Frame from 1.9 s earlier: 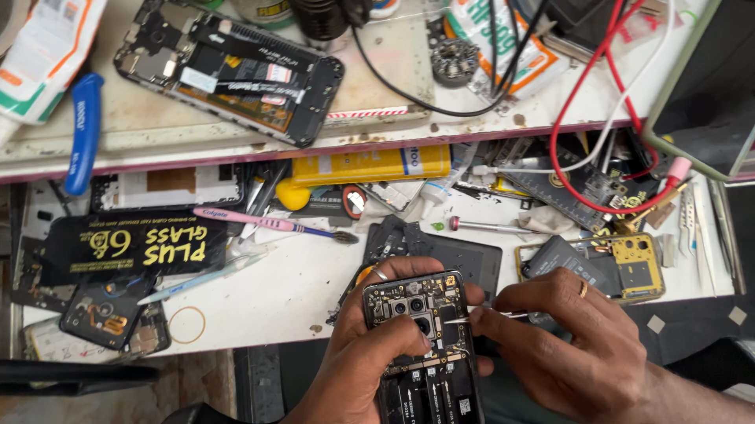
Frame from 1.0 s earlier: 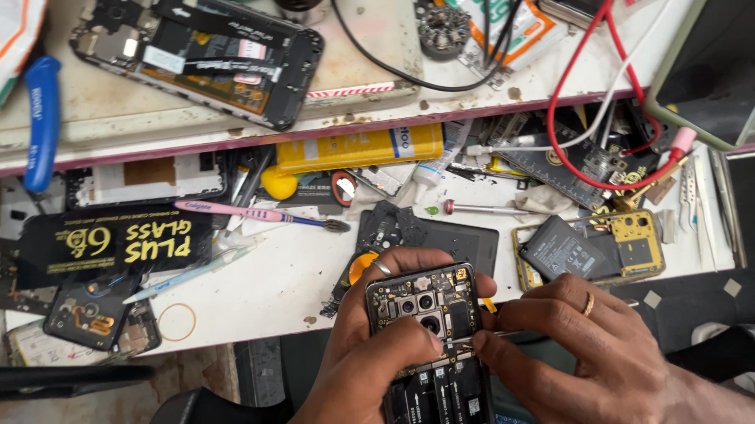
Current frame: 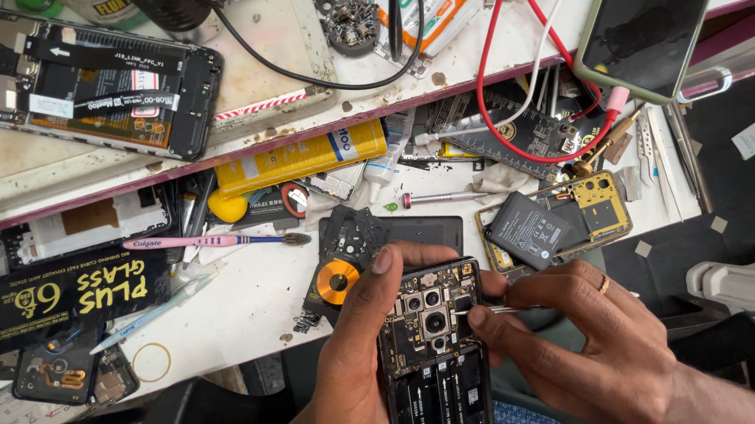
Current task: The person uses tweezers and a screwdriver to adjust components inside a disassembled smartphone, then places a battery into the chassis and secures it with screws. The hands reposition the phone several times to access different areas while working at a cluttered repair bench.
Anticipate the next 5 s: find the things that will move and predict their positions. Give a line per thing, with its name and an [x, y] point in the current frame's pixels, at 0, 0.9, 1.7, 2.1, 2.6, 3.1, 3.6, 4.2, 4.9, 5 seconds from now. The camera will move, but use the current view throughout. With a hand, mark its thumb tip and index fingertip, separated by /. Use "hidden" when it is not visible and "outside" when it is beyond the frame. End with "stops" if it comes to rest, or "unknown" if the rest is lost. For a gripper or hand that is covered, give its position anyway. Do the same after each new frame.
opened smartphone with exposed board: [436, 362] [439, 367] [440, 370] [442, 375] [441, 370] [444, 371] [449, 383] [451, 368] stops
metal tweezers: [510, 309] [511, 321] [506, 301] [511, 308] [506, 305] [507, 307] [543, 300] [530, 305] stops
left hand: [375, 253]/[440, 262] [382, 248]/[447, 266] [392, 257]/[455, 276] [417, 262]/[459, 279] [412, 267]/[452, 281] [421, 266]/[458, 286] [393, 256]/[463, 282] [400, 248]/[469, 279] [397, 255]/[467, 277] [395, 257]/[466, 280]
right hand: [490, 327]/[477, 316] [502, 357]/[480, 334] [481, 312]/[477, 302] [486, 327]/[481, 314] [484, 322]/[473, 312] [479, 325]/[479, 314] [517, 321]/[516, 306] [496, 323]/[506, 315] [512, 350]/[508, 311] [516, 355]/[506, 315]

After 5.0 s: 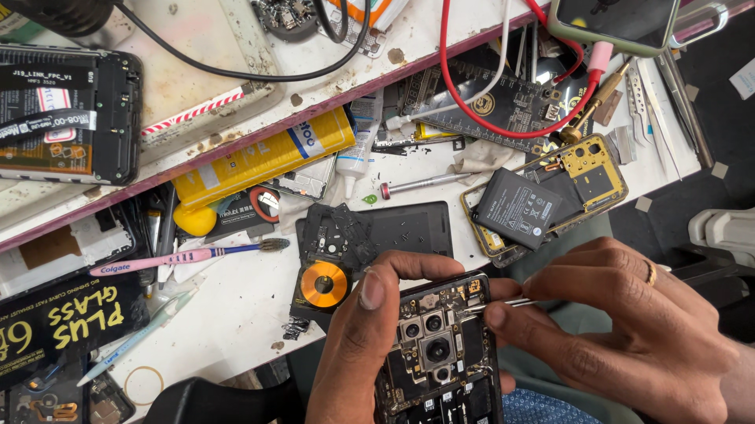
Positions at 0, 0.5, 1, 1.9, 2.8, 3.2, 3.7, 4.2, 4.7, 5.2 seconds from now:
left hand: [364, 267]/[452, 277] [364, 269]/[447, 277] [366, 271]/[451, 279] [360, 271]/[446, 276] [362, 274]/[449, 275] [365, 271]/[450, 276] [365, 273]/[450, 278] [386, 267]/[457, 281] [379, 283]/[451, 285] [376, 280]/[460, 288]
right hand: [511, 354]/[493, 315] [513, 359]/[491, 317] [512, 357]/[498, 322] [516, 345]/[497, 319] [512, 354]/[499, 320] [515, 358]/[499, 321] [507, 351]/[498, 322] [488, 341]/[482, 324] [509, 367]/[487, 330] [514, 364]/[491, 331]

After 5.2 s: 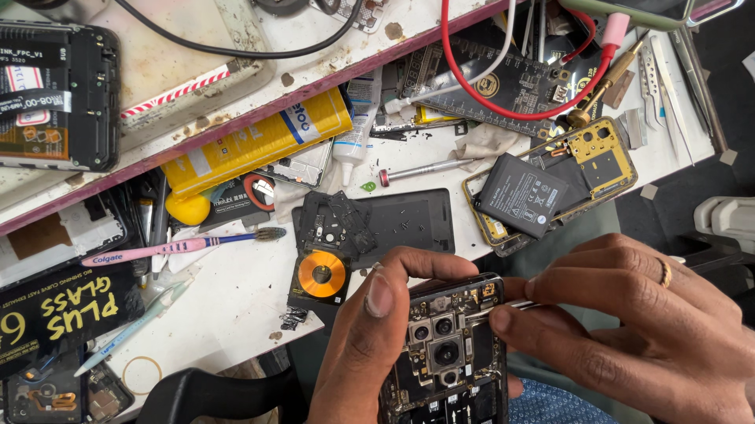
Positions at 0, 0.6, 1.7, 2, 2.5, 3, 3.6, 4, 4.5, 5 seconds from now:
opened smartphone with exposed board: [448, 382] [446, 376] [441, 386] [428, 392] [399, 407] [386, 408] [387, 396] [384, 376] [415, 349] [442, 339]
metal tweezers: [523, 305] [521, 301] [512, 309] [498, 306] [472, 299] [457, 290] [452, 287] [455, 304] [476, 293] [523, 297]
left hand: [373, 268]/[462, 277] [414, 270]/[460, 278] [387, 278]/[455, 281] [369, 286]/[442, 285] [317, 306]/[413, 291] [288, 310]/[386, 293] [337, 308]/[387, 287] [411, 347]/[393, 287] [441, 329]/[423, 271] [475, 299]/[466, 269]
right hand: [517, 355]/[494, 322] [516, 348]/[496, 317] [508, 343]/[490, 324] [501, 341]/[478, 327] [493, 318]/[468, 301] [461, 308]/[441, 297] [454, 301]/[435, 296] [460, 308]/[429, 277] [491, 297]/[464, 272] [520, 295]/[526, 279]

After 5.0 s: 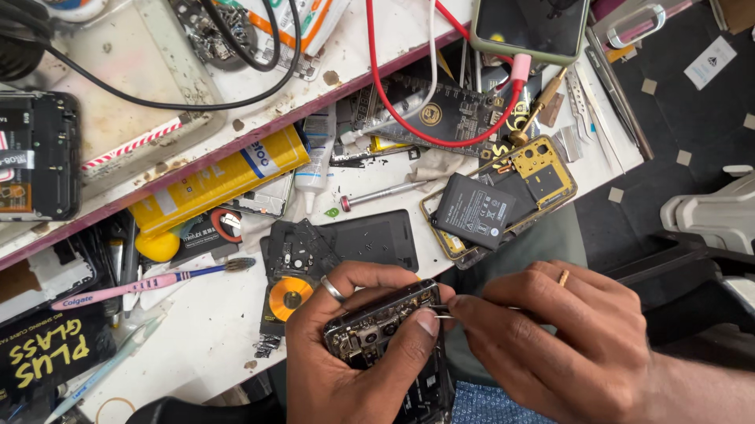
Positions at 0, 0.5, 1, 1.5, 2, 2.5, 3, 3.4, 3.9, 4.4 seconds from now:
opened smartphone with exposed board: [396, 359] [386, 355] [368, 392] outside outside [322, 415] [384, 355] [393, 350] [421, 312] [424, 303]
metal tweezers: [466, 313] [462, 316] [439, 350] [380, 361] [354, 357] [388, 291] [489, 259] [504, 294] [505, 279] [516, 291]
left hand: [427, 317]/[417, 289] [423, 321]/[410, 294] [395, 352]/[382, 324] [340, 381]/[334, 346] [312, 404]/[328, 372] [323, 347]/[327, 328] [376, 271]/[391, 261] [360, 246]/[403, 233] [393, 288]/[408, 233] [416, 298]/[410, 233]
right hand: [466, 311]/[465, 296] [463, 321]/[454, 301] [429, 343]/[437, 333] [376, 351]/[369, 341] [350, 357]/[338, 340] [381, 299]/[369, 277] [470, 269]/[471, 240] [476, 310]/[478, 308] [477, 318]/[494, 326] [477, 332]/[493, 336]

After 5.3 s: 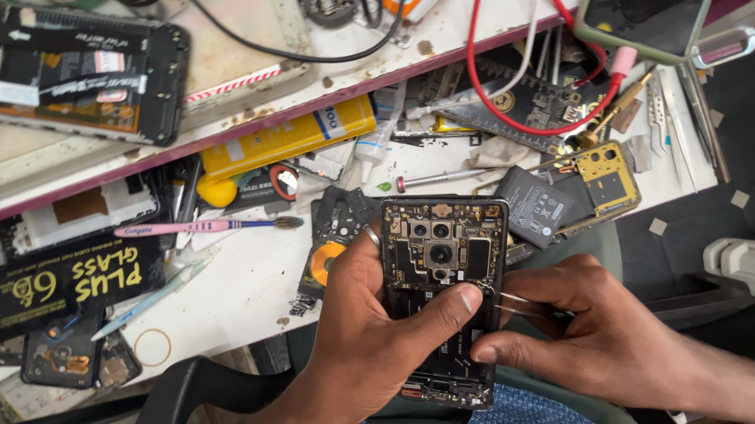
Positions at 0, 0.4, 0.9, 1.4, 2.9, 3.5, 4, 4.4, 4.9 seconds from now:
opened smartphone with exposed board: [444, 303] [401, 309] [376, 328] [386, 326] [466, 313] [459, 307] [418, 263] [415, 259] [354, 264]
metal tweezers: [533, 307] [483, 300] [467, 284] [462, 247] [560, 266] [544, 249] [510, 263] [512, 265] [531, 220]
left hand: [469, 295]/[452, 240] [409, 297]/[402, 253] [370, 315]/[363, 266] [399, 329]/[382, 267] [450, 269]/[474, 266] [437, 240]/[460, 247] [356, 213]/[380, 206] [313, 198]/[376, 179] [256, 209]/[353, 190]
right hand: [479, 357]/[470, 322] [441, 352]/[451, 335] [440, 316]/[465, 310] [424, 297]/[431, 261] [500, 287]/[514, 284] [499, 255]/[522, 261] [468, 316]/[463, 288] [474, 322]/[464, 277] [488, 223]/[479, 235]

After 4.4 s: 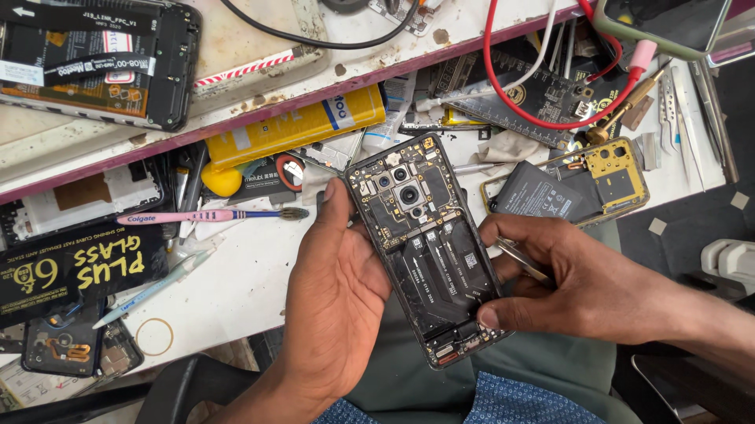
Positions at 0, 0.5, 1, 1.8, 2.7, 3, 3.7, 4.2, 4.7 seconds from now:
opened smartphone with exposed board: [426, 250] [366, 253] [315, 280] [371, 272] [376, 272] [387, 262] [425, 264] [428, 260] [431, 257]
metal tweezers: [523, 259] [546, 212] [532, 159] [550, 177] [578, 160] [570, 193] [523, 248] [519, 249] [520, 268]
black phone battery: [536, 198] [536, 198] [536, 198] [531, 200] [554, 201] [518, 250] [447, 296] stops
left hand: [326, 183]/[390, 166] [267, 192]/[366, 177] [219, 224]/[316, 207] [292, 204]/[379, 199] [302, 203]/[385, 202] [319, 209]/[387, 189] [440, 302]/[429, 225] [426, 304]/[419, 223] [407, 274]/[424, 226]
right hand: [484, 316]/[473, 271] [502, 214]/[491, 227] [539, 176]/[548, 163] [533, 236]/[582, 169] [547, 181]/[569, 186] [532, 231]/[547, 232] [479, 292]/[508, 300] [471, 296]/[504, 277] [479, 321]/[502, 294]

